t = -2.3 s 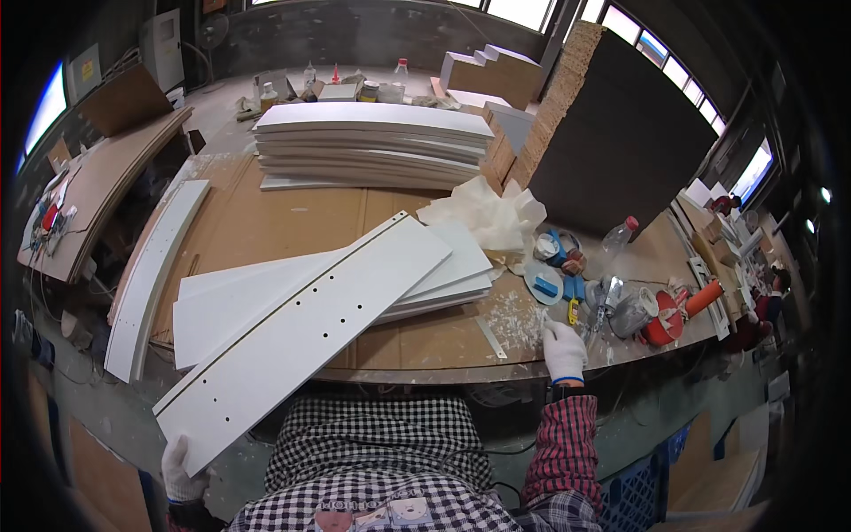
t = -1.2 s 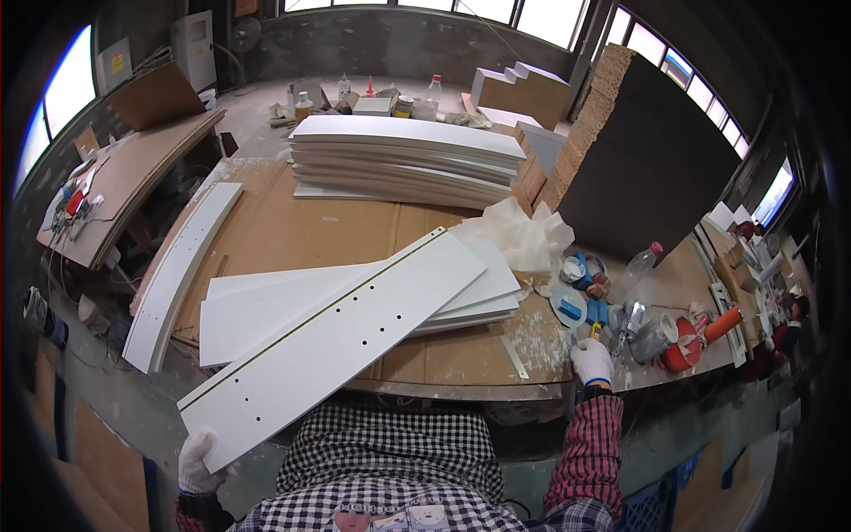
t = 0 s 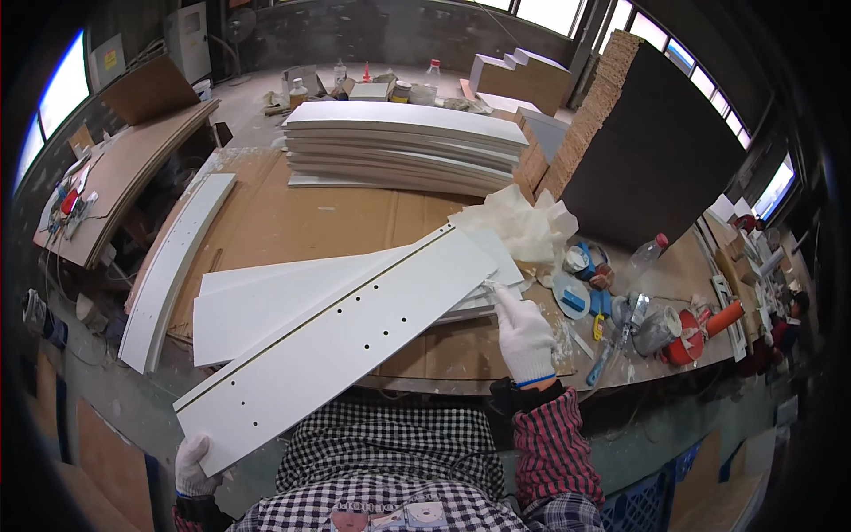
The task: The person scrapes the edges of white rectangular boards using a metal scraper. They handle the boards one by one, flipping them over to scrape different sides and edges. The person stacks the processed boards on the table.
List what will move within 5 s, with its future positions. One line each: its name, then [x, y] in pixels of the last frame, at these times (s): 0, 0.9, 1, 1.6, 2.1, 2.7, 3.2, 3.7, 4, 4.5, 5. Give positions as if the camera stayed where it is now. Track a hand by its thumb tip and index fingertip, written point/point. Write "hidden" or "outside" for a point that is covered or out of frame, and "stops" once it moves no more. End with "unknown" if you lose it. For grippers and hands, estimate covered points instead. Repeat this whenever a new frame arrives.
white grooved board with drilled holes: [340, 340] [342, 341] [343, 341] [342, 342] [342, 342] [343, 341] [340, 341] [176, 291] [156, 287] [184, 261] [162, 272]
white grooved board with drilled holes: [277, 305] [277, 305] [277, 305] [277, 305] [277, 305] [277, 305] [277, 305] [277, 305] [277, 305] [277, 305] [327, 303]
short metal blade with white filler: [489, 286] [493, 275] [490, 278] [492, 276] [494, 274] [503, 279] [477, 309] [473, 330] [466, 338] [470, 360] [561, 334]
left hand: [198, 435]/[217, 426] [199, 434]/[216, 425] [199, 436]/[216, 427] [199, 436]/[217, 430] [199, 437]/[216, 426] [199, 436]/[218, 432] [196, 434]/[213, 428] [132, 410]/[143, 399] [117, 377]/[126, 369] [141, 350]/[135, 356] [177, 350]/[203, 356]
right hand: [501, 309]/[504, 289] [511, 286]/[503, 274] [508, 289]/[499, 279] [511, 297]/[502, 277] [514, 285]/[506, 272] [516, 290]/[511, 277] [500, 323]/[486, 312] [488, 343]/[480, 337] [481, 349]/[473, 346] [479, 366]/[472, 366] [562, 341]/[568, 332]

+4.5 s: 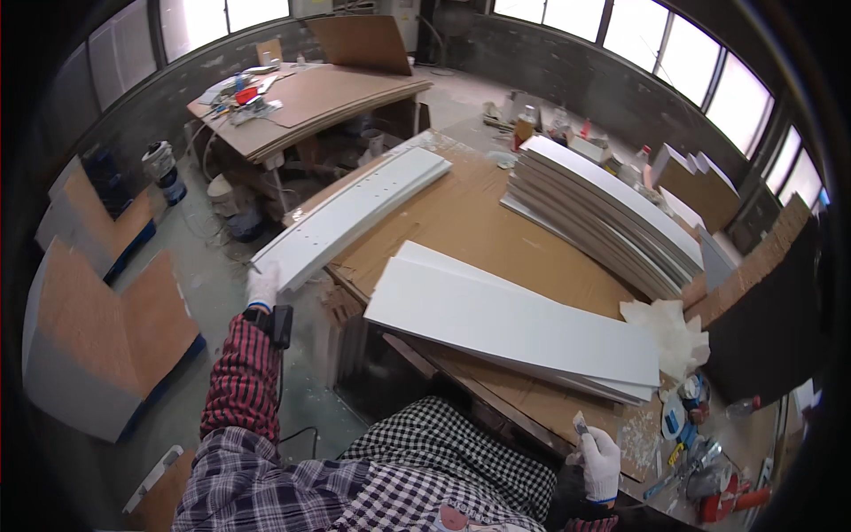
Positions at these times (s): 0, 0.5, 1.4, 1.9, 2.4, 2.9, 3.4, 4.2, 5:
white grooved board with drilled holes: [516, 326] [563, 338] [521, 343] [516, 342] [508, 346] [518, 346] [506, 345] [532, 343] [535, 358]
long flat metal scraper blade: [628, 423] [628, 423] [639, 378] [497, 325] [492, 326] [442, 326] [388, 340] [415, 324] [640, 358]
short metal blade with white filler: [580, 424] [644, 435] hidden hidden hidden hidden hidden hidden hidden
left hand: [263, 266]/[249, 267] [326, 293]/[346, 310] [383, 357]/[396, 358] [403, 382]/[416, 373] [405, 380]/[419, 370] [409, 384]/[417, 365] [342, 348]/[418, 364] [348, 352]/[418, 362] [296, 346]/[319, 341]
right hand: [585, 433]/[578, 431] [642, 441]/[649, 436] [637, 395]/[640, 383] [514, 346]/[517, 339] [504, 345]/[501, 333] [459, 349]/[447, 330] [410, 360]/[396, 344] [429, 338]/[430, 332] [645, 367]/[646, 360]

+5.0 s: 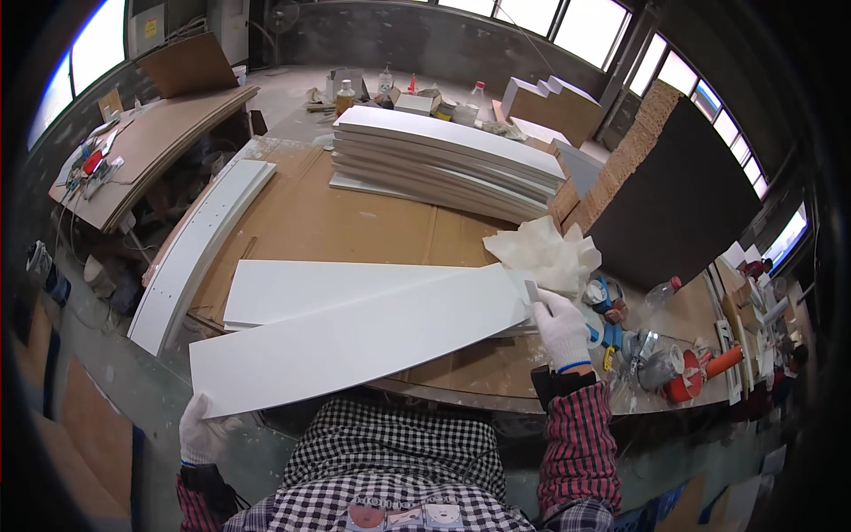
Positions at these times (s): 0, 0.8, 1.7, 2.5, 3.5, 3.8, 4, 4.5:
white grooved board with drilled holes: [366, 338] [376, 329] [368, 345] [367, 339] [347, 335] [359, 340] stops
long flat metal scraper blade: [532, 293] [529, 361] [524, 369] stops
short metal blade with white filler: hidden hidden hidden [570, 357] [524, 393] [505, 401] [500, 392] [510, 388]
left hand: [194, 390]/[214, 378] [266, 351]/[280, 344] [343, 351]/[357, 350] [369, 371]/[382, 375] [382, 377]/[395, 375] [373, 376]/[387, 376] stops
right hand: [540, 299]/[541, 292] [537, 370]/[539, 360] [500, 374]/[491, 388] [573, 367]/[579, 365] [526, 415]/[525, 394] [513, 423]/[514, 398] [510, 414]/[513, 389] [517, 411]/[520, 385]

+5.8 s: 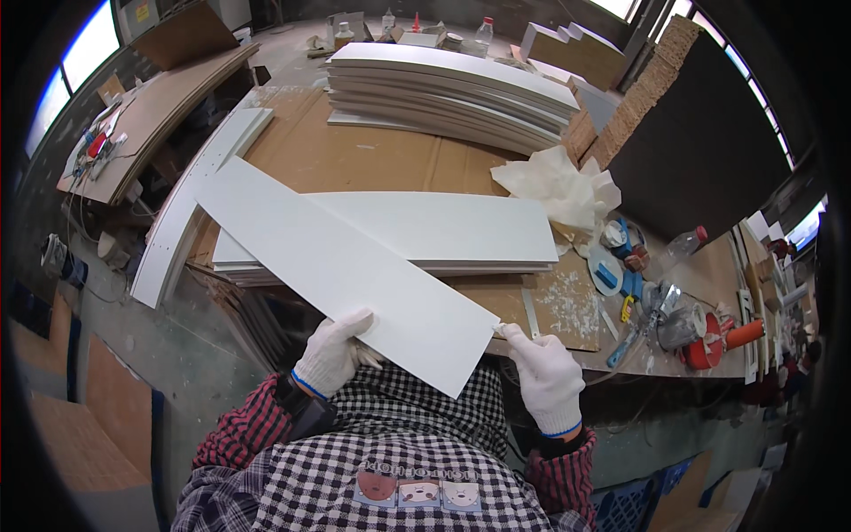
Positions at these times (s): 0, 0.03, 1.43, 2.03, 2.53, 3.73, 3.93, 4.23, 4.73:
white grooved board with drilled holes: [346, 275] [345, 275] [330, 262] [328, 259] [383, 227] [356, 358] [357, 307] [329, 271] [315, 284]
left hand: [362, 312]/[377, 311] [362, 312]/[377, 311] [397, 375]/[401, 380] [232, 191]/[224, 188] [257, 306]/[275, 305] [176, 344]/[197, 333] [181, 347]/[199, 328] [210, 356]/[232, 332] [232, 378]/[252, 348]
right hand: [523, 354]/[516, 326] [523, 356]/[515, 329] [459, 350]/[458, 319] [457, 362]/[459, 327] [506, 330]/[499, 304] [564, 314]/[536, 324] [563, 298]/[555, 299] [529, 315]/[541, 312] [536, 323]/[550, 318]

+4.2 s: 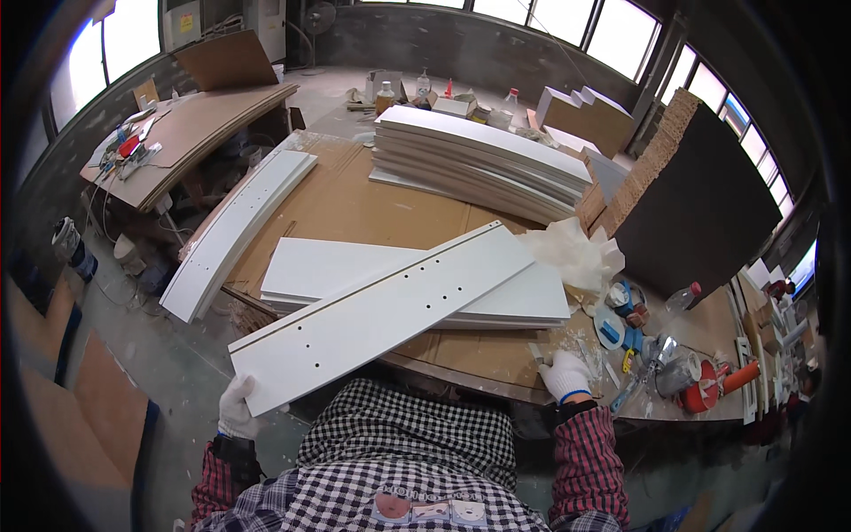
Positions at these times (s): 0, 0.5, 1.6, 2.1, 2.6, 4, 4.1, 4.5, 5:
white grooved board with drilled holes: [386, 314] [381, 323] [369, 322] [366, 322] [362, 331] [224, 233] stops
white grooved board with drilled holes: [346, 270] [346, 270] [346, 270] [346, 270] [346, 270] [346, 270] [346, 270] [410, 276] [395, 296]
long flat metal scraper blade: [537, 355] [540, 359] [410, 278] [319, 325] [346, 448] [388, 446] [390, 446] [528, 300] [483, 270]
left hand: [245, 378]/[266, 360] [267, 402]/[286, 378] [283, 398]/[307, 381] [231, 372]/[311, 370] [253, 379]/[316, 375] [187, 302]/[200, 309] [194, 314]/[211, 323] [279, 294]/[260, 278] [280, 333]/[281, 316]
right hand: [540, 367]/[551, 365] [546, 375]/[559, 371] [423, 293]/[420, 284] [330, 343]/[317, 327] [376, 447]/[358, 440] [406, 456]/[400, 453] [410, 448]/[405, 443] [534, 318]/[536, 312] [492, 281]/[495, 282]

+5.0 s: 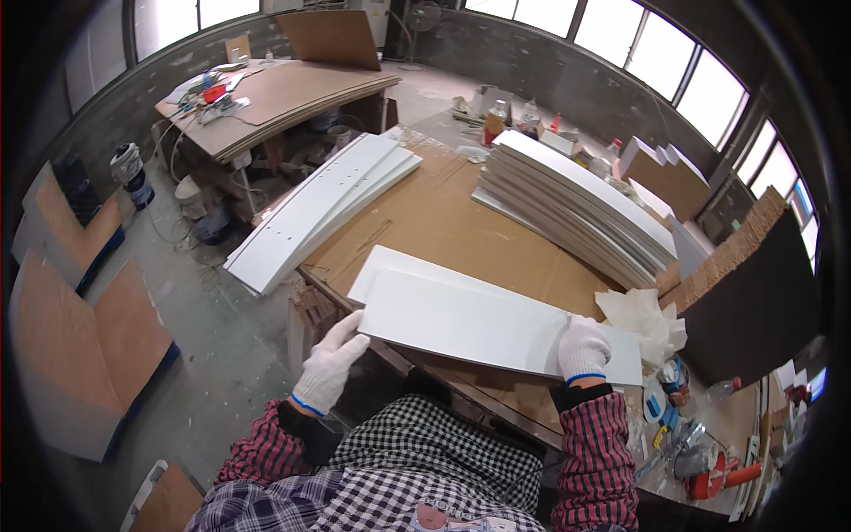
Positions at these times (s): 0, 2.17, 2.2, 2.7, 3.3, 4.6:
white grooved board with drilled holes: [485, 326] [504, 340] [503, 338] [519, 346] [494, 351] [468, 354]
long flat metal scraper blade: [569, 321] [627, 342] [622, 342] [621, 334] [619, 324] [410, 347]
left hand: [362, 335]/[363, 315] [334, 318]/[336, 308] [337, 319]/[331, 303] [341, 336]/[338, 315] [317, 337]/[343, 340] [294, 341]/[351, 350]
right hand: [575, 334]/[576, 335] [625, 355]/[628, 352] [619, 353]/[622, 350] [461, 483]/[446, 476] [618, 337]/[619, 333] [433, 367]/[420, 347]

